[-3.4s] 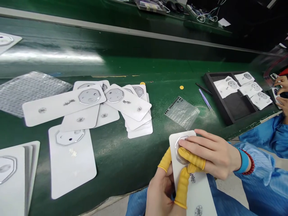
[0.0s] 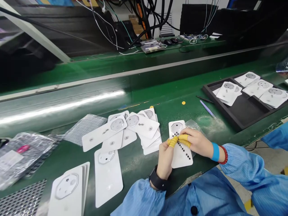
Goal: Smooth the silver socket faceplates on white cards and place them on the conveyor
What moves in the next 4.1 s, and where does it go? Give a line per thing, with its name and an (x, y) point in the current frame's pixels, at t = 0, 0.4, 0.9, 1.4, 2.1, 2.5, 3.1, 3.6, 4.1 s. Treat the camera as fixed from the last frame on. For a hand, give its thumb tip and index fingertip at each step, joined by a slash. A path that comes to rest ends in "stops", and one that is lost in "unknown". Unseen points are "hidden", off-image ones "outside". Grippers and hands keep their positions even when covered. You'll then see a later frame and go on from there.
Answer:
white card with silver faceplate: (180, 144) (180, 144) (180, 144) (180, 144) (181, 163) (183, 171) (183, 170) (186, 173) (183, 174)
clear sheet of black dot stickers: (188, 141) (187, 140) (188, 138) (190, 130) (192, 128) stops
left hand: (177, 137)/(179, 140) (181, 143)/(181, 142) (177, 147)/(178, 142) (176, 141)/(177, 142) (182, 158)/(173, 145) (184, 163)/(175, 150) (184, 164)/(174, 150) (182, 164)/(174, 152) (176, 157)/(172, 148)
right hand: (180, 141)/(177, 141) (180, 141)/(178, 140) (183, 141)/(177, 141) (188, 140)/(183, 139) (183, 144)/(179, 149) (185, 149)/(180, 153) (185, 152)/(179, 149) (192, 162)/(182, 155) (190, 167)/(178, 154)

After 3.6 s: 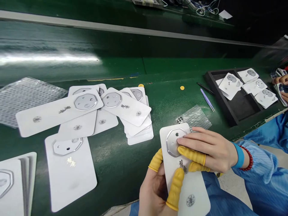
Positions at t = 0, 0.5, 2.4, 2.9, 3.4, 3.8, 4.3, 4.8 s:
white card with silver faceplate: (184, 172) (182, 173) hidden hidden hidden (191, 180) (193, 191) (192, 193)
clear sheet of black dot stickers: (194, 120) (194, 120) hidden hidden (196, 111) stops
left hand: (182, 164)/(169, 145) (177, 156)/(166, 140) unknown
right hand: (195, 161)/(182, 151) (193, 167)/(177, 150) unknown

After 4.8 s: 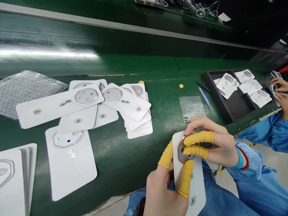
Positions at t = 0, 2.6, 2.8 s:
white card with silver faceplate: (189, 174) (225, 86) (229, 84)
left hand: (191, 163)/(180, 138) (145, 125)/(141, 114) (171, 126)/(167, 122)
right hand: (188, 150)/(186, 147) (227, 88)/(230, 87) (188, 124)/(189, 116)

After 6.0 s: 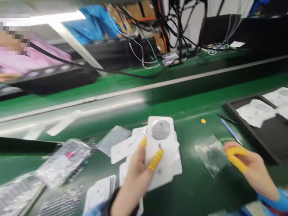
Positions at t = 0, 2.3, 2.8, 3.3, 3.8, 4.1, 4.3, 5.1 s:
white card with silver faceplate: (160, 152) outside outside outside (210, 209) (187, 180) (204, 173) (211, 175)
clear sheet of black dot stickers: (212, 156) (212, 156) (212, 156) (212, 156) (212, 156) (215, 149) (218, 157) (207, 152)
right hand: (225, 161)/(225, 161) (233, 215)/(224, 214) (231, 211)/(219, 203) outside/(211, 198) (220, 203)/(208, 180) (223, 164)/(217, 158) (223, 168)/(216, 160) (219, 173)/(210, 171)

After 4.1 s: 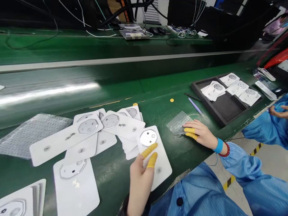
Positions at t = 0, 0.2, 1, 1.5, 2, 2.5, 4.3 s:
white card with silver faceplate: (154, 157) (171, 147) (177, 148) (177, 148) (180, 174) (183, 177) hidden
clear sheet of black dot stickers: (181, 124) (181, 128) (172, 126) (174, 120) stops
left hand: (158, 153)/(155, 146) (175, 142)/(175, 139) (176, 138)/(177, 142) (174, 141)/(174, 143) (182, 165)/(171, 149) (184, 173)/(174, 154) unknown
right hand: (187, 135)/(183, 132) (186, 137)/(180, 132) (182, 142)/(175, 143) (187, 136)/(182, 133) (177, 150)/(172, 152) (177, 156)/(174, 155) unknown

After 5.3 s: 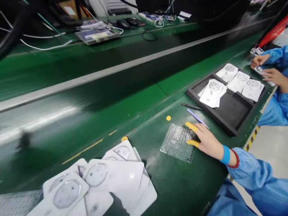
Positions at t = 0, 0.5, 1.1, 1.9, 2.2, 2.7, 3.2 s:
white card with silver faceplate: hidden hidden (205, 208) (205, 208) (205, 208) outside outside
clear sheet of black dot stickers: (178, 143) (187, 142) (187, 154) (190, 145) stops
right hand: (188, 141)/(186, 127) (199, 143)/(194, 125) (196, 177)/(190, 173) (190, 173)/(191, 172) (195, 155)/(193, 155) outside/(204, 213) outside

